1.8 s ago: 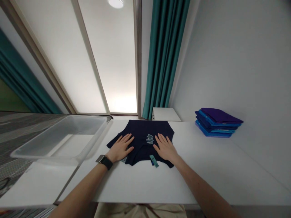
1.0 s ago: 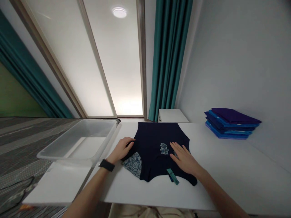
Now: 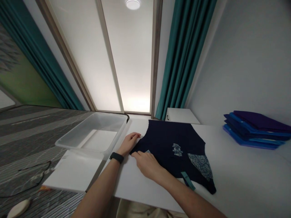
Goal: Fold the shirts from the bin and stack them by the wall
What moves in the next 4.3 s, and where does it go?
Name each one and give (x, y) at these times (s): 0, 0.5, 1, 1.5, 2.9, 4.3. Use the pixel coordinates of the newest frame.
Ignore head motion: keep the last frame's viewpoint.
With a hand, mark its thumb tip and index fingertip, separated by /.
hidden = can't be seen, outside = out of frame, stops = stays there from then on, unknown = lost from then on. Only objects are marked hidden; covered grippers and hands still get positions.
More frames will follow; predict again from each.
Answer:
navy shirt with patterned sleeves: (169, 148) (172, 143) (173, 146) (172, 146) (178, 143) (177, 142)
left hand: (138, 135)/(142, 136) (140, 140)/(145, 133) (146, 140)/(148, 140) (147, 139)/(147, 140) (158, 145)/(161, 137) (143, 137)/(150, 134)
right hand: (139, 159)/(132, 158) (163, 150)/(161, 153) (160, 158)/(153, 158) (145, 156)/(140, 151) (165, 143)/(161, 140) (168, 144)/(163, 144)

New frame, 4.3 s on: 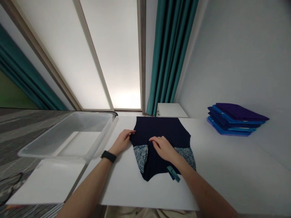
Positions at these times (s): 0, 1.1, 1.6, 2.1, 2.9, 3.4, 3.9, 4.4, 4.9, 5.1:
left hand: (129, 136)/(136, 133) (132, 134)/(134, 132) (133, 135)/(133, 134) (133, 135)/(133, 134) (143, 148)/(141, 132) (144, 149)/(142, 133) (143, 148)/(141, 132) (127, 132)/(129, 131) (133, 134)/(134, 133) (133, 134)/(134, 134)
right hand: (154, 142)/(149, 142) (148, 146)/(145, 147) (158, 136)/(155, 137) (147, 146)/(146, 146) (148, 140)/(149, 141) (146, 141)/(148, 140) (149, 141)/(147, 139) (142, 144)/(138, 139) (132, 161)/(133, 145) (132, 161)/(134, 144)

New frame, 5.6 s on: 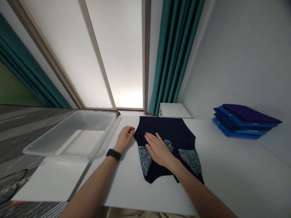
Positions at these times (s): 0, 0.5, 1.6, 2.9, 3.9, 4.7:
navy shirt with patterned sleeves: (166, 141) (163, 143) (164, 141) (165, 143) (163, 151) (162, 152)
left hand: (134, 130)/(136, 131) (153, 158)/(155, 140) (153, 153)/(155, 139) (153, 166)/(158, 148) (148, 162)/(151, 146) (151, 153)/(151, 139)
right hand: (146, 146)/(144, 137) (163, 134)/(158, 128) (167, 134)/(166, 128) (171, 162)/(168, 144) (174, 160)/(170, 145) unknown

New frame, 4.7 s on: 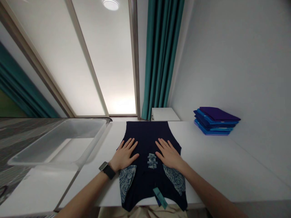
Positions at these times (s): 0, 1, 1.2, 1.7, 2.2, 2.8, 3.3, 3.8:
left hand: (139, 155)/(139, 142) (137, 144)/(137, 136) (136, 138)/(137, 131) (126, 124)/(127, 122) (129, 121)/(129, 121) (128, 121)/(129, 120) (131, 119)/(131, 119) (130, 126)/(131, 127)

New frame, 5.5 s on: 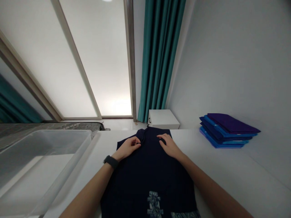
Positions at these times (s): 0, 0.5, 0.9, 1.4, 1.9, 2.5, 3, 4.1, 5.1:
left hand: (141, 145)/(140, 145) (141, 145)/(140, 145) (141, 145)/(140, 145) (141, 145)/(140, 145) (141, 145)/(140, 145) (141, 146)/(139, 145) (117, 126)/(117, 125) (111, 125)/(112, 123) (117, 121)/(116, 121)
right hand: (161, 140)/(156, 137) (168, 129)/(168, 130) (168, 129)/(168, 129) (169, 128)/(168, 129) (162, 147)/(161, 150) (165, 140)/(167, 142) (176, 123)/(177, 123) (180, 122)/(179, 121) (172, 119)/(172, 120)

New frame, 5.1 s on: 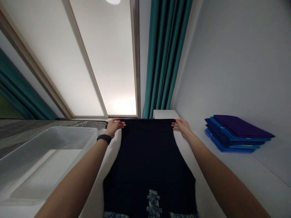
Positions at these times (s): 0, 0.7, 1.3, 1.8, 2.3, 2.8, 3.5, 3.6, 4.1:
left hand: (122, 121)/(121, 120) (120, 135)/(120, 135) (124, 139)/(124, 138) (120, 136)/(120, 137) (117, 138)/(118, 138) (118, 137)/(118, 138) (120, 132)/(117, 134) (118, 131)/(117, 132) (122, 138)/(122, 139)
right hand: (175, 120)/(175, 121) (179, 135)/(175, 134) (175, 138)/(174, 136) (178, 135)/(176, 135) (180, 138)/(178, 138) (181, 137)/(179, 139) (180, 131)/(181, 131) (181, 131)/(181, 129) (177, 138)/(175, 137)

